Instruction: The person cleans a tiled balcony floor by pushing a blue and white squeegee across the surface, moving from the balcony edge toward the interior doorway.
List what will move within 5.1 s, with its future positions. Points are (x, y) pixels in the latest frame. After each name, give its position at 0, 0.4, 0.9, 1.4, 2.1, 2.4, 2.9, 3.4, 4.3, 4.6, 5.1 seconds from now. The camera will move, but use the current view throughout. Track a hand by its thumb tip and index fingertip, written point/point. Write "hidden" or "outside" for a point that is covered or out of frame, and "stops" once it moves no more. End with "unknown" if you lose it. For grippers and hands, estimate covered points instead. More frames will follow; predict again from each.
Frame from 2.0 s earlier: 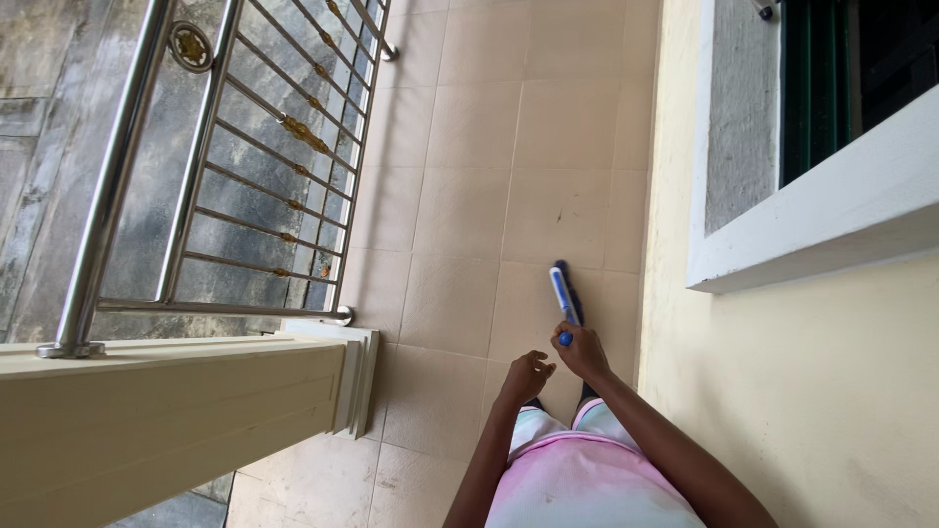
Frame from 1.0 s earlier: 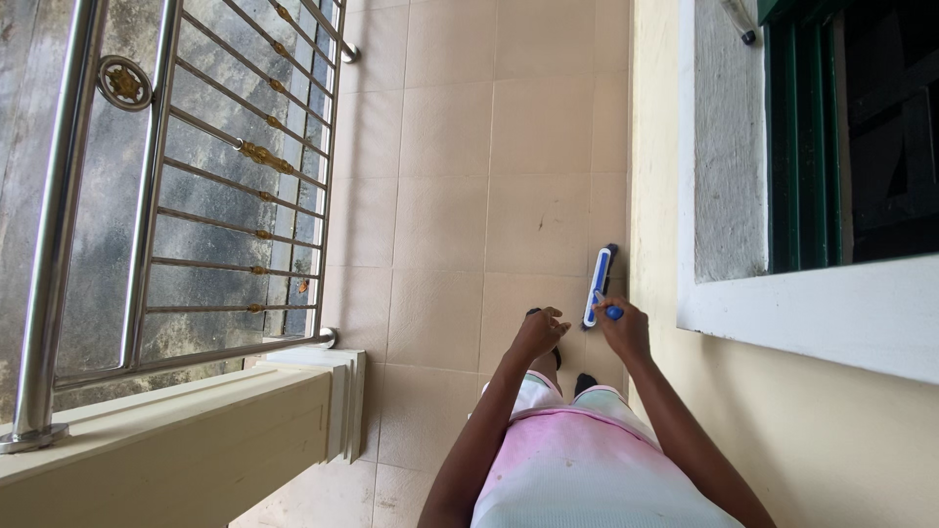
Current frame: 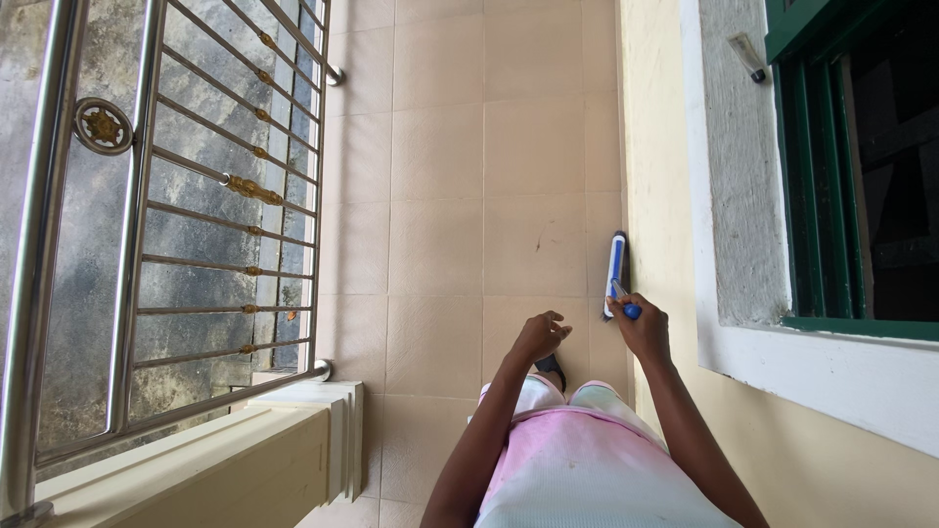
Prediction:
blue and white long-handled floor squeegee brush: (616, 277) (551, 275) (486, 274) (613, 231) (507, 215) (554, 181) (624, 169) (542, 155) (557, 127) (507, 121) (579, 71)
left hand: (569, 329)/(559, 318) (544, 316)/(542, 305) (549, 308)/(540, 299) (568, 296)/(555, 290) (568, 269)/(557, 268) (604, 258)/(585, 246) (607, 207)/(588, 191) (566, 182)/(560, 177) (542, 124)/(545, 122) (541, 120)/(543, 120) (574, 107)/(573, 111)
right hand: (607, 300)/(618, 305) (541, 313)/(550, 312) (537, 298)/(538, 294) (623, 247)/(627, 248) (588, 229)/(589, 228) (591, 196)/(593, 198) (616, 192)/(620, 195) (568, 182)/(568, 181) (548, 169)/(546, 164) (544, 171)/(544, 166) (601, 117)/(600, 111)

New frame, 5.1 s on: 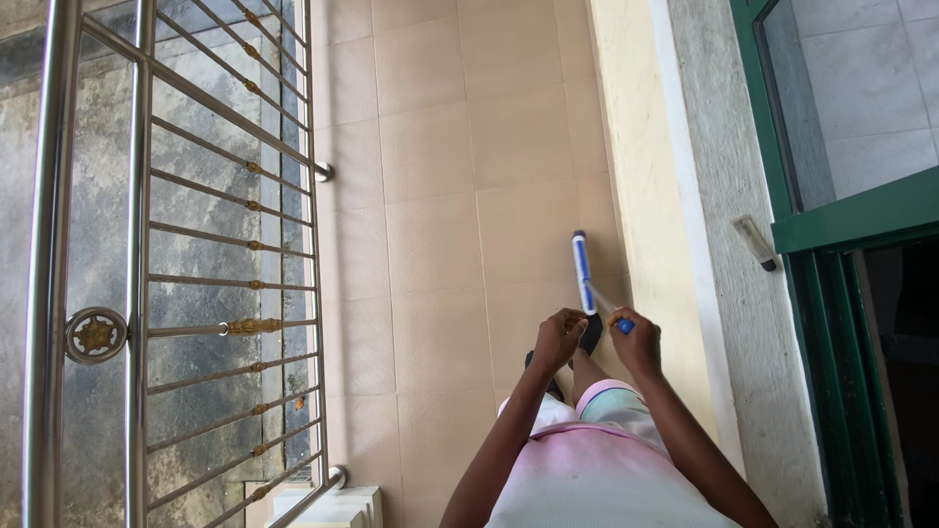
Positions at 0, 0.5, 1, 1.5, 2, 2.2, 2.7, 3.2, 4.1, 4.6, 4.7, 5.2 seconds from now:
blue and white long-handled floor squeegee brush: (584, 276) (579, 266) (546, 271) (621, 228) (546, 239) (571, 217) (607, 184) (563, 167) (538, 154) (579, 112) (594, 99) (512, 121)
left hand: (584, 321)/(582, 317) (595, 309)/(591, 303) (590, 298)/(585, 294) (593, 280)/(590, 277) (607, 266)/(600, 264) (611, 255)/(605, 254) (601, 207)/(595, 205) (588, 193)/(582, 193) (571, 172)/(566, 173) (554, 154)/(551, 156) (543, 151)/(539, 153) (515, 149)/(514, 151)
right hand: (612, 326)/(610, 321) (611, 305)/(608, 299) (617, 291)/(616, 286) (656, 257)/(649, 253) (625, 262)/(621, 254) (640, 251)/(636, 244) (647, 207)/(644, 201) (624, 208)/(623, 203) (570, 179)/(568, 175) (585, 146)/(584, 142) (584, 140)/(582, 136) (521, 163)/(521, 158)

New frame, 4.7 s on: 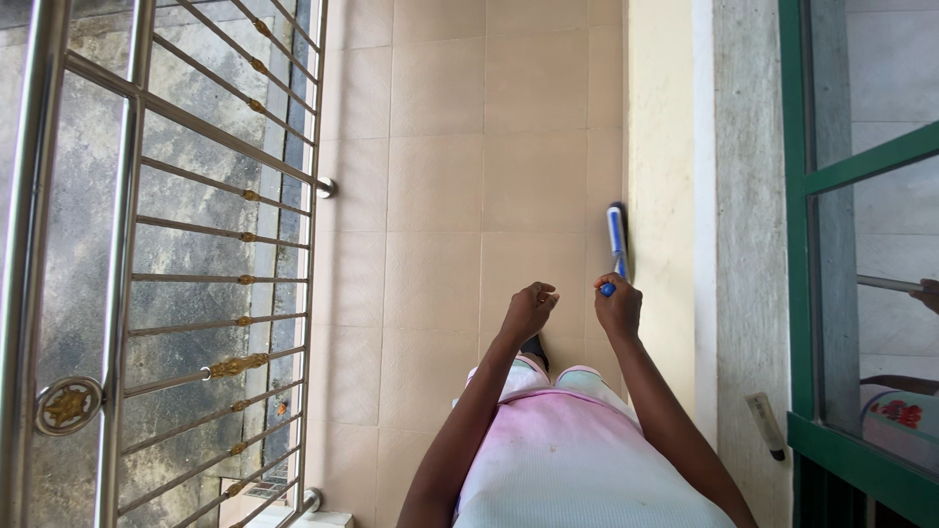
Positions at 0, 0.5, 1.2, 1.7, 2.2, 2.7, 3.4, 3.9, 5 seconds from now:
blue and white long-handled floor squeegee brush: (618, 245) (526, 253) (525, 240) (620, 184) (563, 178) (591, 138) (543, 129) (584, 101) (537, 62)
left hand: (555, 296)/(550, 289) (525, 286)/(524, 281) (545, 255)/(542, 253) (570, 238)/(565, 235) (591, 216)/(585, 217) (601, 189)/(595, 187) (563, 153)/(558, 154) (563, 144)/(559, 145) (560, 92)/(557, 96)
right hand: (600, 287)/(598, 283) (530, 302)/(531, 297) (541, 283)/(542, 276) (593, 219)/(607, 220) (598, 206)/(602, 204) (643, 177)/(640, 171) (596, 164)/(594, 159) (614, 133)/(611, 131) (593, 81)/(592, 77)

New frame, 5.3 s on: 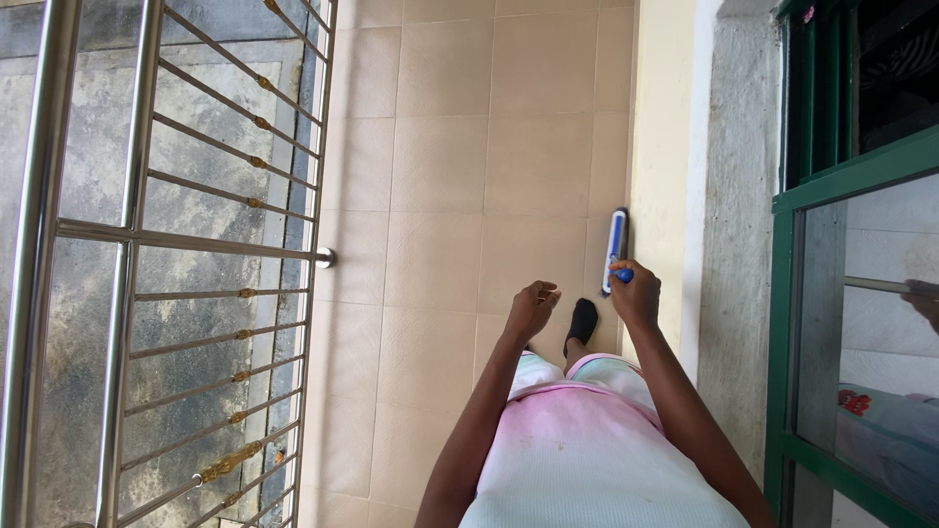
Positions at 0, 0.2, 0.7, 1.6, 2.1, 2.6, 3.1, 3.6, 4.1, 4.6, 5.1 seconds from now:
blue and white long-handled floor squeegee brush: (615, 254) (608, 249) (527, 240) (552, 189) (543, 177) (592, 154) (488, 157) (570, 114) (556, 117) (537, 106) (598, 87)
left hand: (556, 292)/(553, 287) (563, 285)/(558, 280) (580, 279)/(574, 275) (563, 212)/(557, 210) (562, 205)/(557, 204) (537, 193)/(532, 192) (531, 192)/(528, 190) (544, 161)/(542, 163) (556, 154)/(552, 156) (558, 149)/(554, 151) (568, 135)/(562, 139)
right hand: (611, 274)/(612, 268) (608, 271)/(609, 266) (605, 260)/(603, 254) (579, 222)/(577, 218) (607, 210)/(605, 202) (608, 185)/(601, 181) (551, 191)/(550, 184) (608, 142)/(608, 140) (588, 147)/(586, 142) (606, 127)/(608, 121) (623, 110)/(624, 104)

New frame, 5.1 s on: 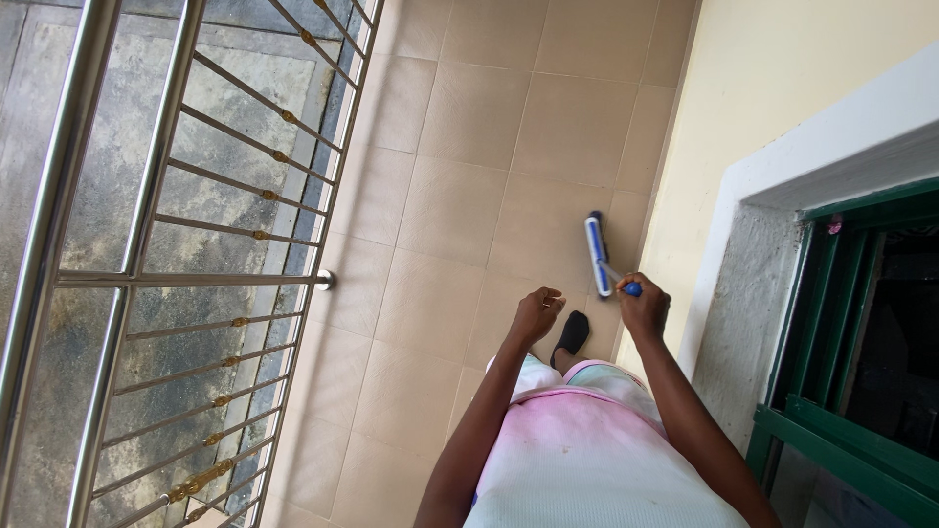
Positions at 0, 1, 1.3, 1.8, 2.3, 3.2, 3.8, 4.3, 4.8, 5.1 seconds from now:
blue and white long-handled floor squeegee brush: (600, 257) (648, 204) (581, 204) (573, 187) (596, 174) (609, 139) (554, 121) (639, 92) (533, 114) (615, 85)
left hand: (562, 299)/(557, 294) (580, 247)/(574, 242) (568, 238)/(562, 235) (562, 227)/(556, 225) (559, 207)/(555, 205) (545, 182)/(541, 182) (567, 151)/(562, 152) (586, 138)/(580, 140) stops
right hand: (621, 286)/(623, 282) (638, 231)/(645, 234) (605, 234)/(607, 233) (606, 214)/(610, 215) (604, 209)/(605, 206) (598, 177)/(600, 174) (593, 157)/(595, 154) (652, 119)/(654, 120) (607, 136)/(607, 135) (652, 101)/(652, 103)

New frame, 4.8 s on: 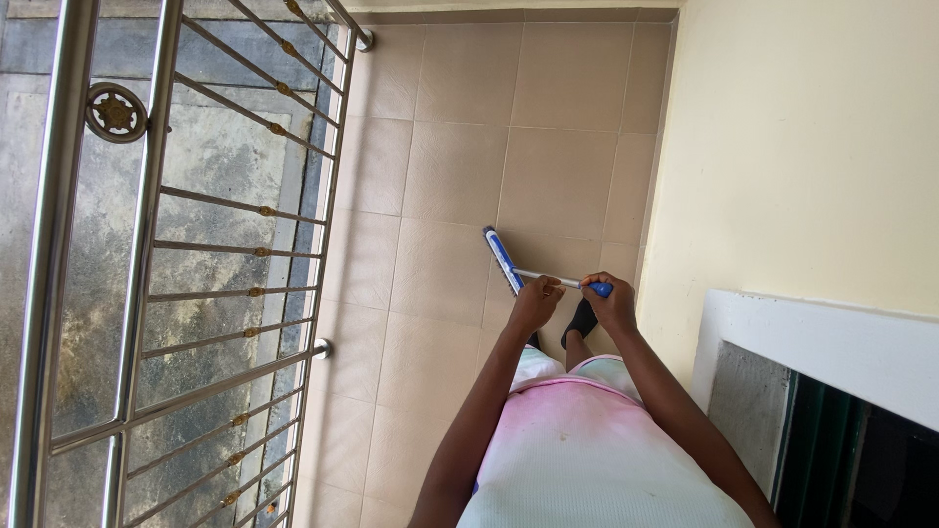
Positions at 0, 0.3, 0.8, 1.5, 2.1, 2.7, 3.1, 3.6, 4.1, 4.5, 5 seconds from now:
blue and white long-handled floor squeegee brush: (506, 265) (586, 243) (587, 238) (643, 188) (553, 181) (657, 153) (574, 150) (611, 118) (568, 108) (564, 75) (653, 53)
left hand: (562, 290)/(556, 284) (561, 288)/(556, 282) (568, 273)/(562, 268) (592, 250)/(587, 244) (575, 214)/(569, 212) (580, 199)/(574, 196) (577, 191)/(572, 189) (564, 172)/(559, 171) (549, 167)/(544, 168) (569, 140)/(564, 141) (586, 137)/(581, 137)
right hand: (583, 289)/(583, 286) (624, 263)/(624, 263) (620, 254)/(618, 250) (665, 220)/(666, 218) (616, 198)/(616, 196) (647, 153)/(656, 171) (587, 178)/(597, 188) (634, 147)/(638, 150) (583, 137)/(589, 140) (603, 111)/(609, 111) (639, 93)/(646, 97)

